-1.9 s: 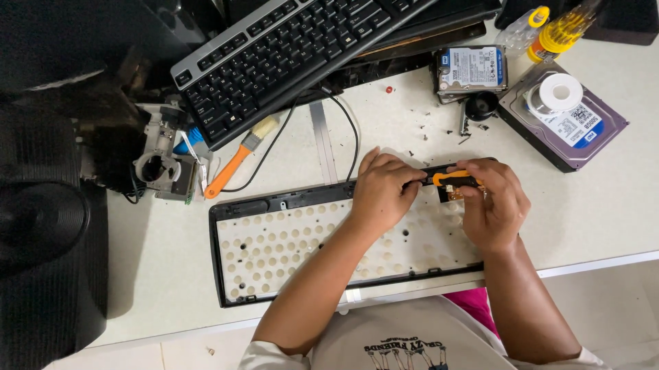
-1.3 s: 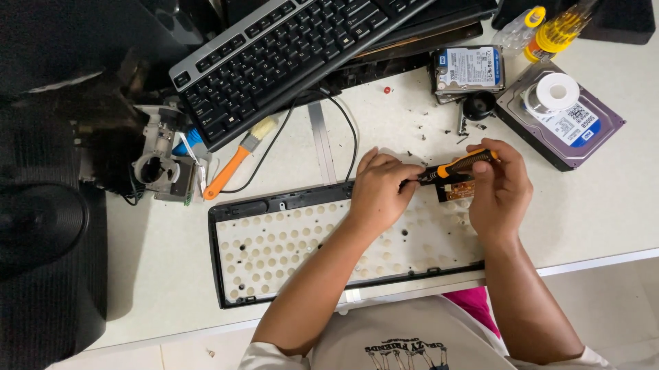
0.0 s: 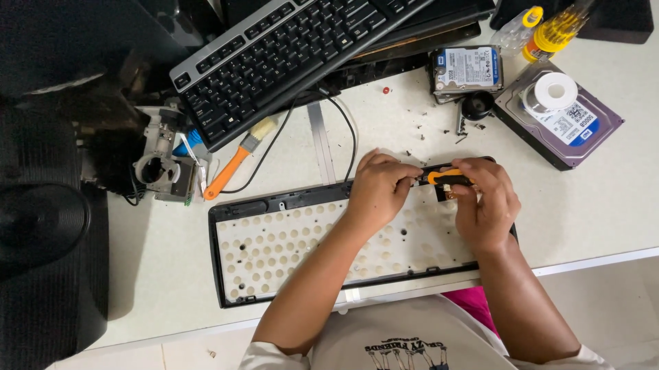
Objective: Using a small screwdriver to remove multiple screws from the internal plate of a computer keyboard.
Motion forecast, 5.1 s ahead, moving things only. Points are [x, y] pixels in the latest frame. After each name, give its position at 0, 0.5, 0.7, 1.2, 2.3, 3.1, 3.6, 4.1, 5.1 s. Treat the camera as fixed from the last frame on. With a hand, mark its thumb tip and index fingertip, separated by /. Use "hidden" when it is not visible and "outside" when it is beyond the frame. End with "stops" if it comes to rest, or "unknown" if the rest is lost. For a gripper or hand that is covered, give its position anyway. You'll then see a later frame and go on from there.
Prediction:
orange and black screwdriver: [445, 177] [440, 181] [434, 183] [428, 185] [423, 181] [425, 178] [431, 177] [431, 177] [425, 172]
right hand: [456, 182]/[464, 163] [450, 191]/[454, 172] [440, 193]/[441, 178] [434, 194]/[430, 187] [425, 182]/[425, 170] [429, 178]/[430, 163] [438, 177]/[442, 162] [429, 181]/[444, 160] [420, 178]/[423, 158]

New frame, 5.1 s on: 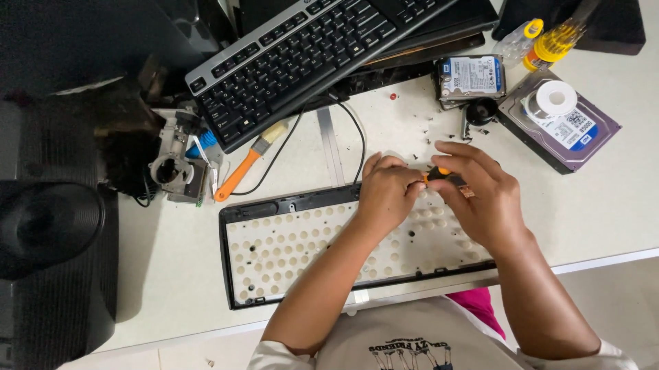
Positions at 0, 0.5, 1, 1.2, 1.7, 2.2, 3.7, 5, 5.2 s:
orange and black screwdriver: [436, 174] [434, 173] [437, 171] [434, 174] [434, 177] [435, 176] [444, 170] [431, 178] [459, 167]
right hand: [430, 179]/[433, 160] [437, 170]/[433, 154] [430, 174]/[437, 152] [435, 172]/[432, 154] [447, 172]/[435, 159] [443, 173]/[434, 158] [447, 166]/[457, 149] [436, 176]/[430, 167] [471, 167]/[468, 148]

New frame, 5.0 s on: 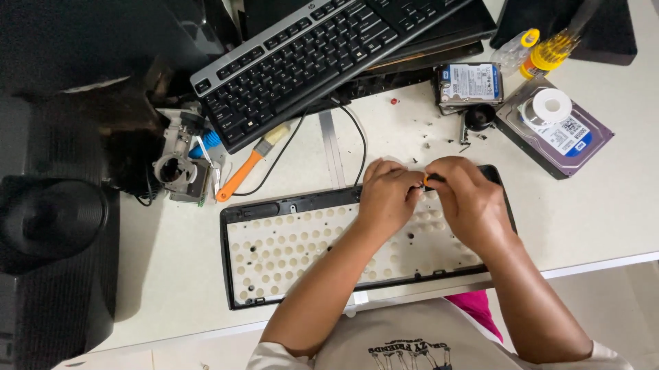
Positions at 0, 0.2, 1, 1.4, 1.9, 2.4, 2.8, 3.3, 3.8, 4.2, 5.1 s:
orange and black screwdriver: [431, 180] [458, 170] [513, 127] [508, 128] [513, 131] [504, 137] [460, 154] [467, 157] [474, 156] [503, 148] [573, 181]
opened keyboard with white membrane: [368, 236] [368, 236] [368, 236] [368, 236] [368, 236] [368, 236] [368, 236] [368, 236] [368, 236] [368, 236] [411, 249]
left hand: [413, 190]/[423, 183] [414, 189]/[427, 178] [414, 189]/[426, 179] [416, 191]/[425, 179] [415, 191]/[426, 177] [396, 180]/[408, 148] [396, 180]/[409, 148] [420, 184]/[419, 174] [400, 179]/[415, 160] [280, 194]/[288, 170] [286, 252]/[258, 219]
right hand: [437, 178]/[431, 169] [471, 170]/[468, 151] [526, 121]/[532, 110] [520, 123]/[526, 114] [528, 133]/[537, 115] [510, 141]/[531, 126] [462, 158]/[479, 139] [482, 161]/[489, 141] [489, 161]/[497, 141] [527, 144]/[541, 129] [618, 180]/[608, 174]

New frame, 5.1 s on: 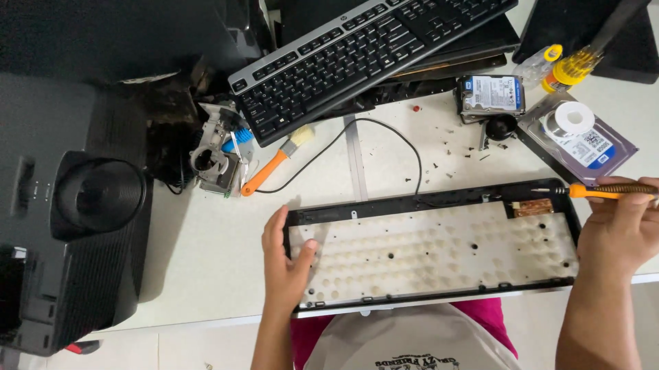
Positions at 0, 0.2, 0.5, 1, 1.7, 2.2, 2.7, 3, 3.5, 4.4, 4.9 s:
orange and black screwdriver: [599, 190] [577, 182] [600, 183] [583, 209] [640, 283] [614, 233] [586, 221] [500, 223] [484, 238] [433, 250] [424, 238]
opened keyboard with white membrane: [432, 248] [438, 253] [438, 248] [427, 221] [441, 298] [433, 252] [425, 244] [431, 246] stops
left hand: [310, 241]/[285, 208] [313, 241]/[294, 212] [294, 244]/[277, 217] [299, 238]/[276, 217] [292, 332]/[269, 299] [309, 282]/[280, 257] [336, 258]/[320, 228] [457, 263]/[448, 231] [452, 235]/[444, 236] [399, 244]/[396, 248] [391, 227]/[384, 231]
right hand: [646, 189]/[635, 183] [612, 178]/[614, 176] [638, 182]/[632, 177] [625, 200]/[613, 198] outside [653, 228]/[632, 221] [632, 216]/[618, 209] [530, 222]/[527, 209] [552, 244]/[516, 215] [578, 206]/[564, 200] [485, 170]/[476, 163]

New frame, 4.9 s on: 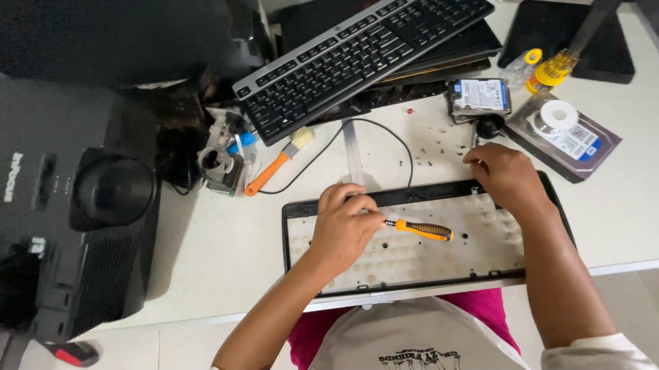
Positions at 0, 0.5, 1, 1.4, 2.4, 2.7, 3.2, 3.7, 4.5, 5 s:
orange and black screwdriver: [418, 228] [394, 194] [395, 194] [389, 197] [389, 196] [389, 197] [380, 206] [342, 198] [342, 203] [342, 204]
left hand: [386, 219]/[380, 223] [359, 200]/[356, 197] [341, 213]/[345, 209] [342, 215]/[344, 210] [345, 208]/[346, 203] stops
right hand: [476, 166]/[467, 160] [403, 198]/[403, 184] [402, 189]/[402, 178] [396, 193]/[396, 180] [395, 195]/[395, 181] [394, 196]/[393, 182] [380, 214]/[378, 192] [350, 197]/[334, 188] [349, 205]/[340, 198] [346, 208]/[331, 200]

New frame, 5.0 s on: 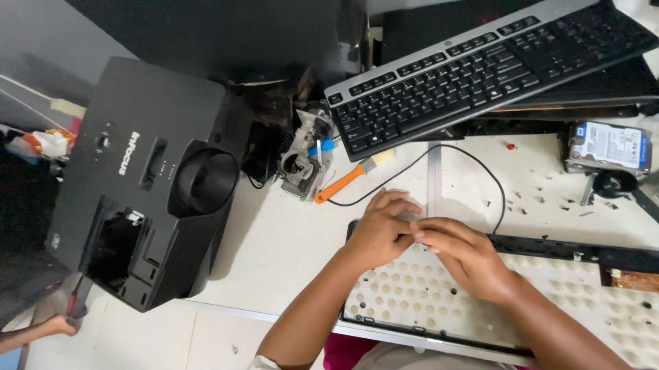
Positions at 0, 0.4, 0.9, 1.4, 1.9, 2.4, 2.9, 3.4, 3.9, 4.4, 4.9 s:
orange and black screwdriver: [424, 238] [423, 238] [425, 242] [433, 232] [435, 239] [427, 245] [437, 234] [432, 236] [426, 238] [434, 236] [432, 238]
right hand: [428, 245]/[414, 233] [430, 241]/[418, 226] [427, 244]/[418, 230] [437, 234]/[436, 213] [432, 243]/[432, 226] [425, 249]/[419, 235] [430, 241]/[437, 219] [436, 244]/[417, 232] [430, 240]/[422, 226] [441, 239]/[432, 223] [435, 240]/[430, 226]

